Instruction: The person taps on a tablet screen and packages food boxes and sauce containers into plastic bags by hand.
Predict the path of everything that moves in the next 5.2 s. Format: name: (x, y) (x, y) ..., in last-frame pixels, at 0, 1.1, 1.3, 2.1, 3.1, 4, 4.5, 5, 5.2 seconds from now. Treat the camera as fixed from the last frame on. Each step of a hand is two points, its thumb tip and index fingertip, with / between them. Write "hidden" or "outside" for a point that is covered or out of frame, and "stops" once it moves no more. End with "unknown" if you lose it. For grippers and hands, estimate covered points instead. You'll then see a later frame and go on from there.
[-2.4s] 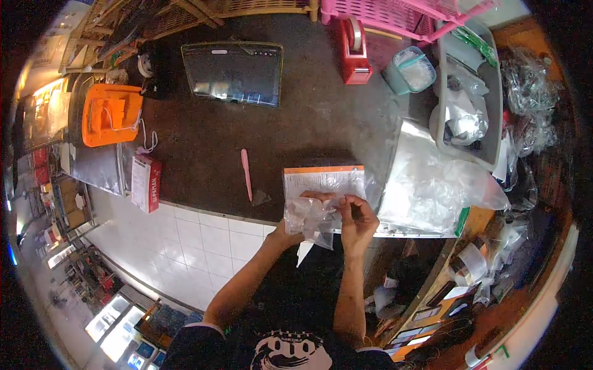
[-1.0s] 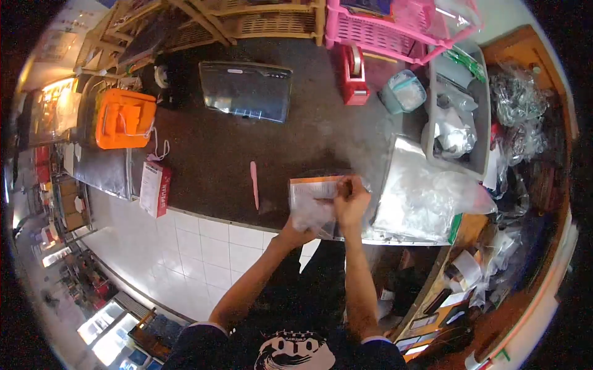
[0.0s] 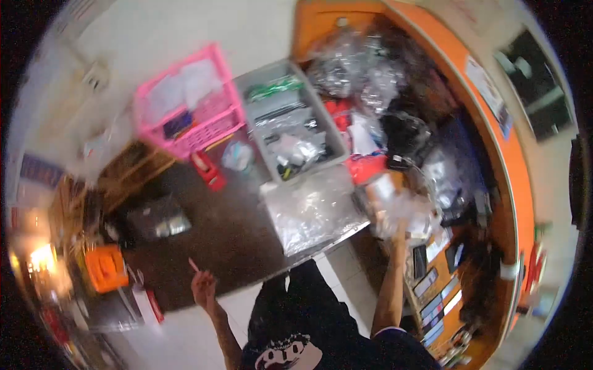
clear plastic carrier bag: (313, 205) (307, 203) (304, 203) (301, 218) (390, 241) (213, 289) (175, 317) (166, 323) (165, 323)
left hand: (213, 283)/(202, 272) (302, 215)/(297, 215) (299, 211)/(294, 213) (315, 221)/(314, 219) (314, 203)/(297, 193) (215, 316)/(222, 299) (185, 315)/(183, 312) (171, 322)/(173, 320) (172, 326)/(174, 324)
right hand: (376, 218)/(391, 198) (332, 206)/(335, 199) (329, 204)/(333, 198) (322, 212)/(320, 196) (454, 212)/(451, 204) (233, 306)/(230, 298) (187, 321)/(181, 314) (167, 316)/(166, 314) (167, 321)/(166, 318)

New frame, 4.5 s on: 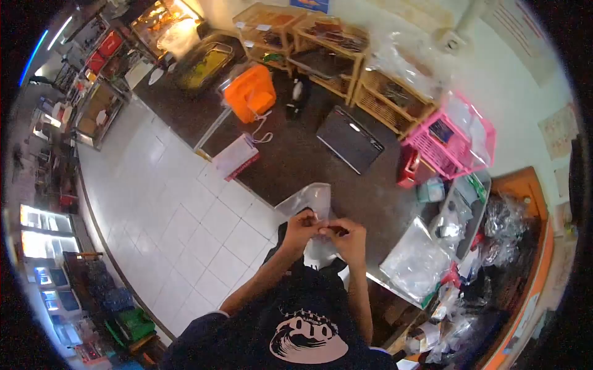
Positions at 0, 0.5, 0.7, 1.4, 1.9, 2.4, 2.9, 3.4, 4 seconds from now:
clear plastic carrier bag: (310, 215) (277, 200) (273, 199) (269, 197) (260, 212) (278, 204) (308, 215) (348, 231) (401, 214)
left hand: (321, 223)/(321, 220) (288, 208)/(287, 208) (282, 210)/(282, 211) (266, 203)/(275, 207) (250, 208)/(259, 208) (243, 187)/(238, 194) (266, 193)/(264, 196) (315, 197)/(316, 194) (386, 223)/(385, 221)
right hand: (325, 232)/(328, 222) (299, 203)/(301, 201) (288, 203)/(291, 201) (284, 209)/(286, 204) (291, 216)/(288, 212) (322, 214)/(325, 210) (345, 234)/(349, 231) (378, 238)/(382, 233) (478, 229)/(478, 231)

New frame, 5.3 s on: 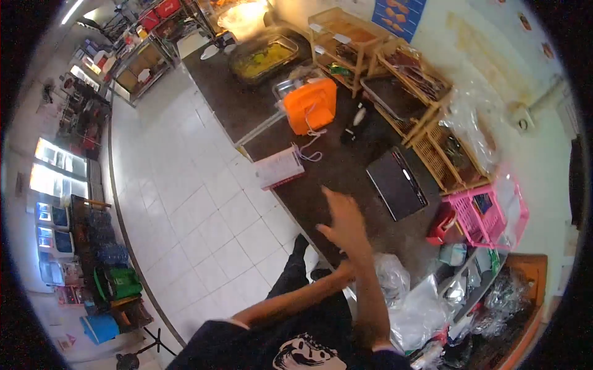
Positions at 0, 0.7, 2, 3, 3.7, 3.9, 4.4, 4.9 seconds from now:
clear plastic carrier bag: (387, 280) (375, 272) (413, 290) (381, 279) (375, 276) (371, 297) (374, 289) (377, 283)
red-and-white food box: (280, 167) (333, 247) (413, 290) (382, 279) (383, 280) (385, 301) (386, 306) (389, 313)
left hand: (365, 261)/(367, 258) (348, 251)/(353, 252) (393, 277)/(398, 271) (371, 283)/(382, 277) (377, 297)/(381, 288) (373, 310)/(375, 307) (371, 305)/(372, 300) (365, 290)/(369, 285)
right hand: (324, 225)/(327, 188) (330, 257)/(340, 216) (424, 319)/(437, 308) (381, 290)/(389, 283) (422, 317)/(412, 314) (409, 302)/(399, 295) (383, 330)/(415, 298) (404, 334)/(428, 292)

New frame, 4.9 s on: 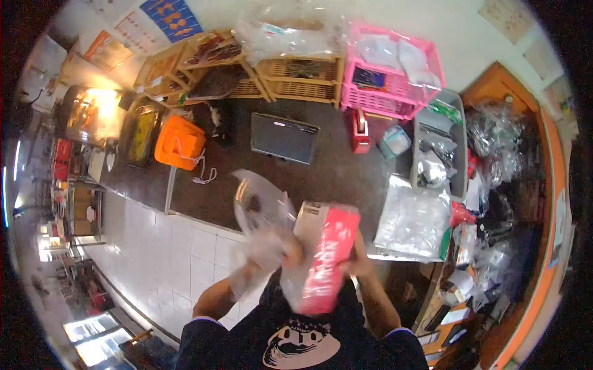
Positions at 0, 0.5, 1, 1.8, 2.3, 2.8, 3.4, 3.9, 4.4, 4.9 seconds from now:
clear plastic carrier bag: (278, 240) (297, 257) (335, 198) (342, 209) (340, 199) (338, 199) (344, 199) (334, 208) stops
red-and-white food box: (322, 257) (315, 281) (338, 208) (333, 214) (335, 210) (334, 211) (336, 205) stops
small thin white stick packet: hidden hidden hidden (396, 140) (371, 190) (357, 212) hidden hidden hidden hidden
left hand: (287, 250)/(296, 242) (277, 263)/(285, 257) (343, 206)/(342, 200) (347, 218)/(346, 214) (351, 201)/(353, 198) (351, 205)/(349, 199) (352, 203)/(352, 198) (336, 216)/(336, 205) (331, 211)/(335, 208) (331, 217)/(333, 210)
right hand: (332, 275)/(338, 213) (312, 263)/(300, 234) (348, 226)/(366, 208) (396, 137)/(397, 134) (378, 181)/(379, 178) (355, 214)/(356, 212) (337, 218)/(342, 210) (334, 219)/(339, 213) (350, 207)/(354, 208) (347, 207)/(354, 204)

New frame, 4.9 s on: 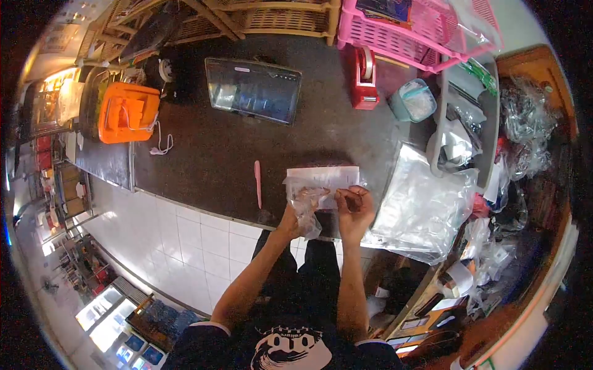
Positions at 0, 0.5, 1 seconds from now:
right hand: (339, 194)/(350, 190) (343, 196)/(344, 185) (340, 189)/(339, 181)

